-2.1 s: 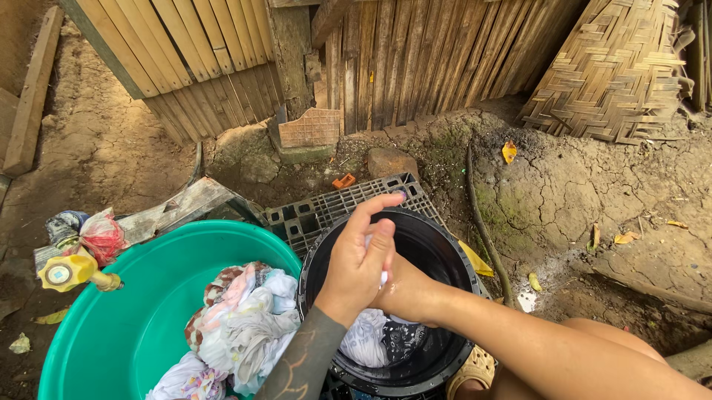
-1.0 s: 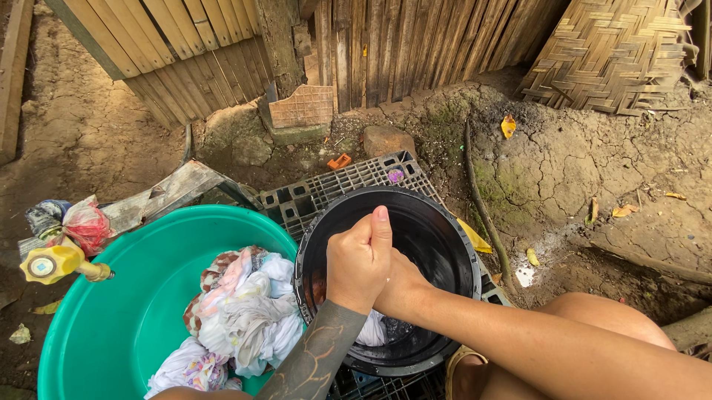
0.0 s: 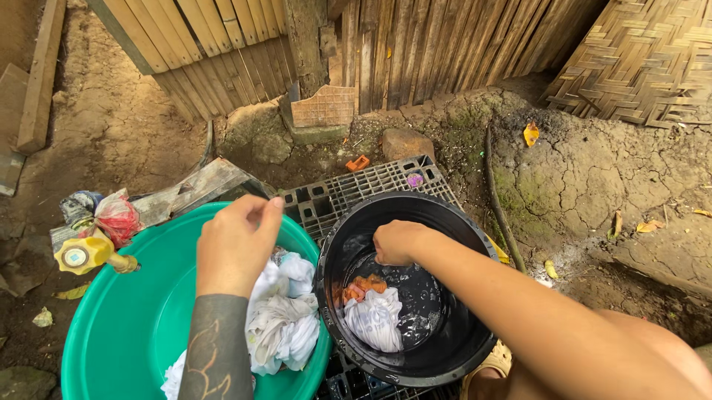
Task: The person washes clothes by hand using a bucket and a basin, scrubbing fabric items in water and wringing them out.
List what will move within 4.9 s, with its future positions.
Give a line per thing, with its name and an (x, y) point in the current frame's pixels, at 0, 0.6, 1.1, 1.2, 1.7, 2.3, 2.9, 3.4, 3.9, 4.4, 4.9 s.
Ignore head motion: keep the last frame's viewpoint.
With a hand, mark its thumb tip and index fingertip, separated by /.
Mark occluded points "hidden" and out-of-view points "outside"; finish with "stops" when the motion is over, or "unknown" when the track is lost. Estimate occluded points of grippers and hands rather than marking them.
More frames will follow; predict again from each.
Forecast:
small orange cloth with pink trim: (363, 288) (349, 278) (345, 275) (344, 274) (312, 286) (331, 339) hidden (404, 293) hidden hidden hidden
left hand: (279, 201)/(269, 211) (357, 214)/(349, 220) (382, 230)/(373, 234) (381, 231)/(372, 235) (364, 268)/(344, 264) (391, 239)/(385, 248) (395, 227)/(397, 220) (351, 215)/(325, 198) (359, 207)/(383, 200) (379, 209)/(380, 180) (383, 210)/(388, 242)
right hand: (380, 262)/(386, 256) (362, 290)/(364, 292) (353, 284)/(351, 285) (359, 284)/(359, 287) (378, 233)/(375, 240) (411, 220)/(411, 226) (391, 269)/(394, 263) (428, 222)/(408, 208) (410, 220)/(394, 202) (387, 267)/(364, 252) (367, 295)/(363, 278)

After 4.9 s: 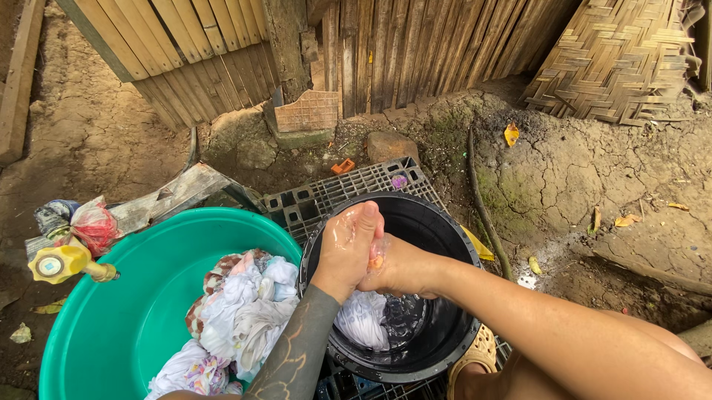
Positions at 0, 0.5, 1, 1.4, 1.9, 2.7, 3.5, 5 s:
small orange cloth with pink trim: (376, 258) (385, 239) (394, 219) (404, 256) (382, 263) hidden (381, 274) (378, 272)
left hand: (371, 205)/(376, 237) (373, 207)/(379, 237) (381, 222)/(393, 192) (388, 255)/(398, 235) (391, 278)/(381, 272) (405, 298)/(396, 298) (401, 285)/(379, 305) (397, 277)/(379, 300)
right hand: (358, 288)/(354, 272) (356, 277)/(367, 275) (384, 256)/(395, 252) (408, 295)/(417, 281) (393, 255)/(391, 250) (385, 269)/(388, 265) (379, 261)/(393, 253) (374, 258)/(385, 251)

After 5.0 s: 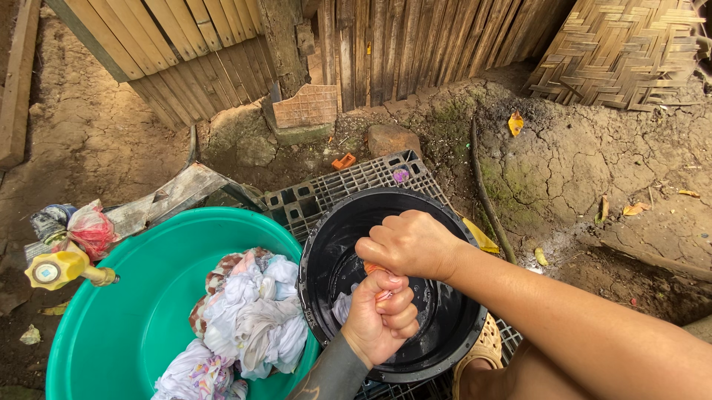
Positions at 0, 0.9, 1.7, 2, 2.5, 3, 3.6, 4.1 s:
small orange cloth with pink trim: (376, 270) (208, 280) (175, 298) stops
white garment with grey print: (344, 306) (344, 306) (356, 314) (351, 305) (327, 338) (352, 365) hidden hidden
left hand: (394, 276)/(376, 300) (215, 222)/(264, 213) (316, 221)/(324, 215) (317, 224)/(324, 217) (342, 251)/(337, 233) (382, 266)/(363, 261) (344, 265)/(332, 242) (406, 245)/(399, 221)
right hand: (369, 258)/(381, 251) (382, 244)/(378, 239) (366, 307)/(379, 307) (372, 278)/(372, 284) (384, 215)/(386, 220) (397, 235)/(403, 236) (419, 201)/(416, 206) (393, 253)/(385, 231)

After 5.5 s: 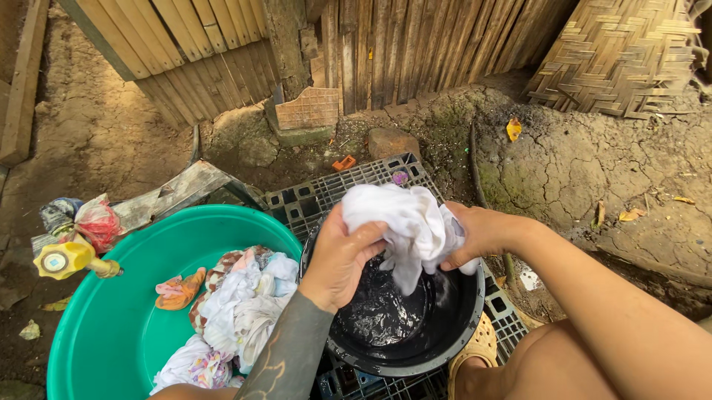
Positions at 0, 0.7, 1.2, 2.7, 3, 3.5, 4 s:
white garment with grey print: (405, 228) (407, 175) (366, 211) (429, 294) (416, 289) (422, 198) (394, 279)
left hand: (380, 223)/(378, 197) (317, 193)/(347, 186) (292, 185)/(339, 167) (448, 288)/(440, 279) (443, 268)/(429, 270) (336, 204)/(392, 192) (371, 188)/(422, 200)
right hand: (447, 272)/(439, 215) (440, 153)/(424, 139) (414, 251)/(393, 215) (381, 354)/(381, 346) (384, 365)/(381, 358) (448, 156)/(443, 143) (383, 305)/(377, 286)

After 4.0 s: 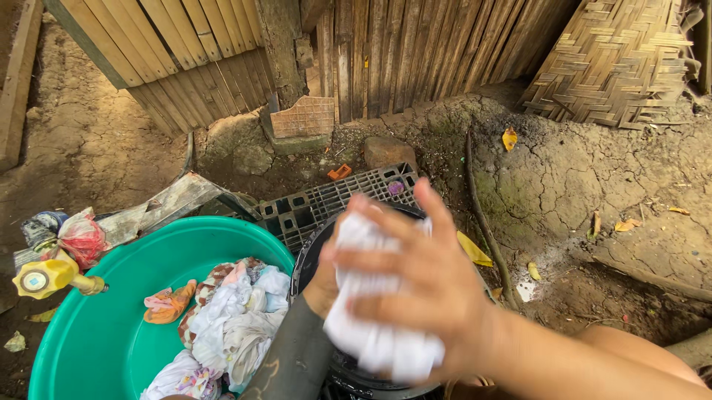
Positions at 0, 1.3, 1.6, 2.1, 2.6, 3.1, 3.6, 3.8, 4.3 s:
white garment with grey print: (378, 294) (407, 331) (374, 292) (349, 323) (374, 338) (397, 332) (400, 335) stops
left hand: (358, 200)/(409, 213) (425, 292)/(413, 309) (373, 250)/(385, 272) (357, 238)/(392, 248) (412, 306)/(405, 320) (422, 297)/(410, 294) (423, 301)/(407, 304) stops
right hand: (365, 323)/(358, 304) (363, 389)/(360, 374) (340, 389)/(344, 380) (335, 335)/(315, 307) outside/(331, 389) (331, 389)/(317, 377) stops

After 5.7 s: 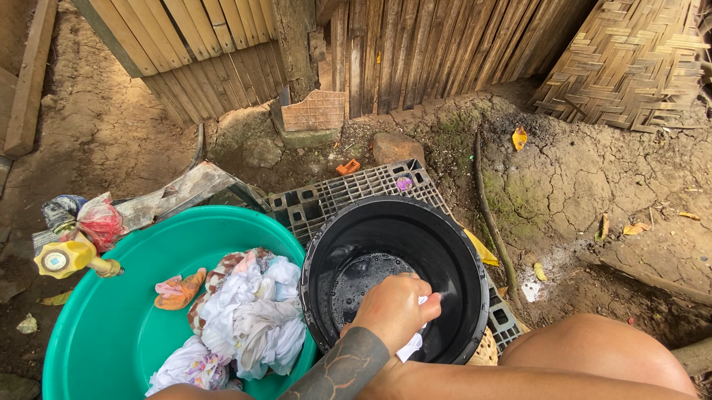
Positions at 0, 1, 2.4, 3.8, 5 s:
white garment with grey print: (411, 341) (410, 343) (195, 377) stops
black plastic bucket: (395, 289) (395, 289) (403, 291) (419, 256) (354, 149)
left hand: (439, 301)/(423, 305) (438, 302)/(425, 303) (205, 277)/(191, 267) (228, 233)/(214, 220) (185, 216)/(168, 195)
right hand: (336, 392)/(326, 380) (338, 390)/(330, 376) (393, 399)/(384, 350) (460, 165)/(471, 186) (500, 116)/(470, 140)

